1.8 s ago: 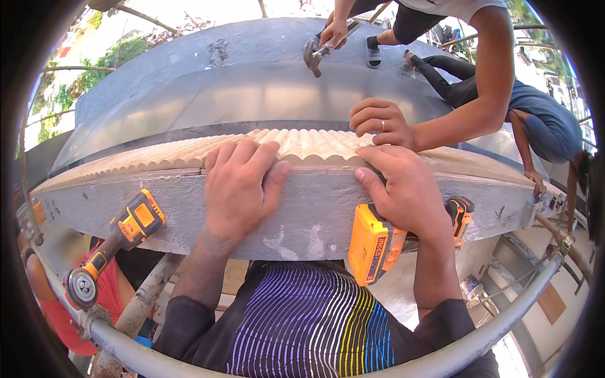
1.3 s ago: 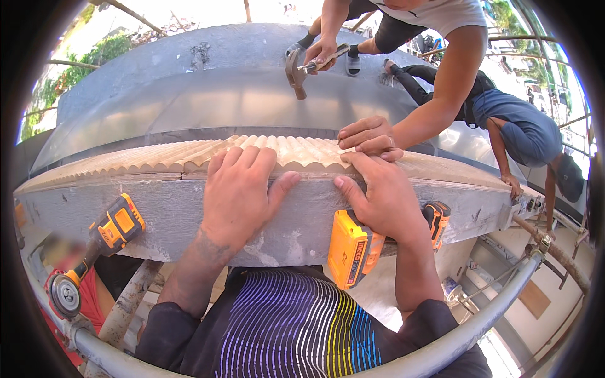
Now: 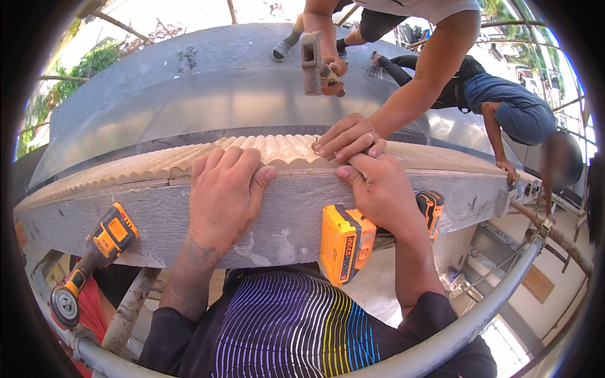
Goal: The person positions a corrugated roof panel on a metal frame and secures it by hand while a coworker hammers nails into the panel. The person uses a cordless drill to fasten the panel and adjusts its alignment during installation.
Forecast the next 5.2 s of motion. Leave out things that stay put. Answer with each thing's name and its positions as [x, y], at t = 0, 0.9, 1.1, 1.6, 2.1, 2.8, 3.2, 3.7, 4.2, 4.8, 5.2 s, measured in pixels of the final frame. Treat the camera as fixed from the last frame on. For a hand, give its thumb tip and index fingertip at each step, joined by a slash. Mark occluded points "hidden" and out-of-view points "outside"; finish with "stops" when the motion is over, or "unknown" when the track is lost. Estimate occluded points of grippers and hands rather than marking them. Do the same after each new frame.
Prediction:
right hand: [340, 171]/[347, 166] [342, 172]/[347, 166] [342, 171]/[347, 165] [342, 172]/[347, 168] [343, 169]/[343, 153] stops

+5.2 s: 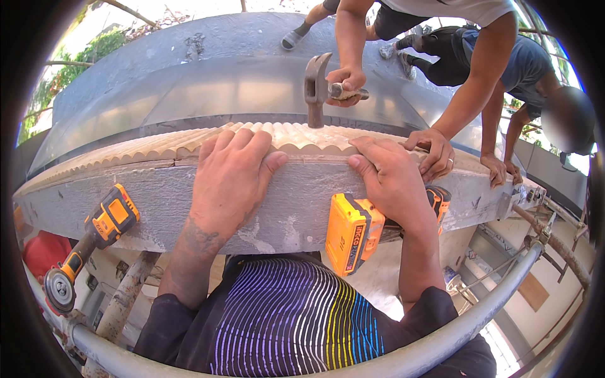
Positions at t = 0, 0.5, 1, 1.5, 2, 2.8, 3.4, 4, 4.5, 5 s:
left hand: [283, 156]/[263, 145] [282, 156]/[262, 146] [280, 157]/[263, 142] [281, 157]/[263, 142] [282, 156]/[262, 138] [355, 168]/[342, 143] [348, 160]/[335, 152] stops
right hand: [352, 159]/[354, 142] [352, 159]/[353, 141] [352, 159]/[355, 147] [351, 160]/[354, 144] [351, 160]/[354, 143] [430, 165]/[435, 148] [425, 163]/[426, 154] stops

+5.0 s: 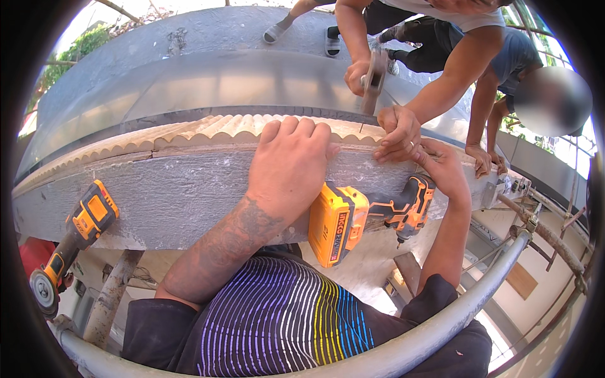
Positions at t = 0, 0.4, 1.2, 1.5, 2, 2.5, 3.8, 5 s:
left hand: [333, 149]/[319, 143] [334, 149]/[318, 143] [335, 149]/[319, 144] [334, 148]/[318, 143] [334, 148]/[318, 143] [334, 148]/[319, 142] [334, 148]/[319, 142] [348, 135]/[337, 113]

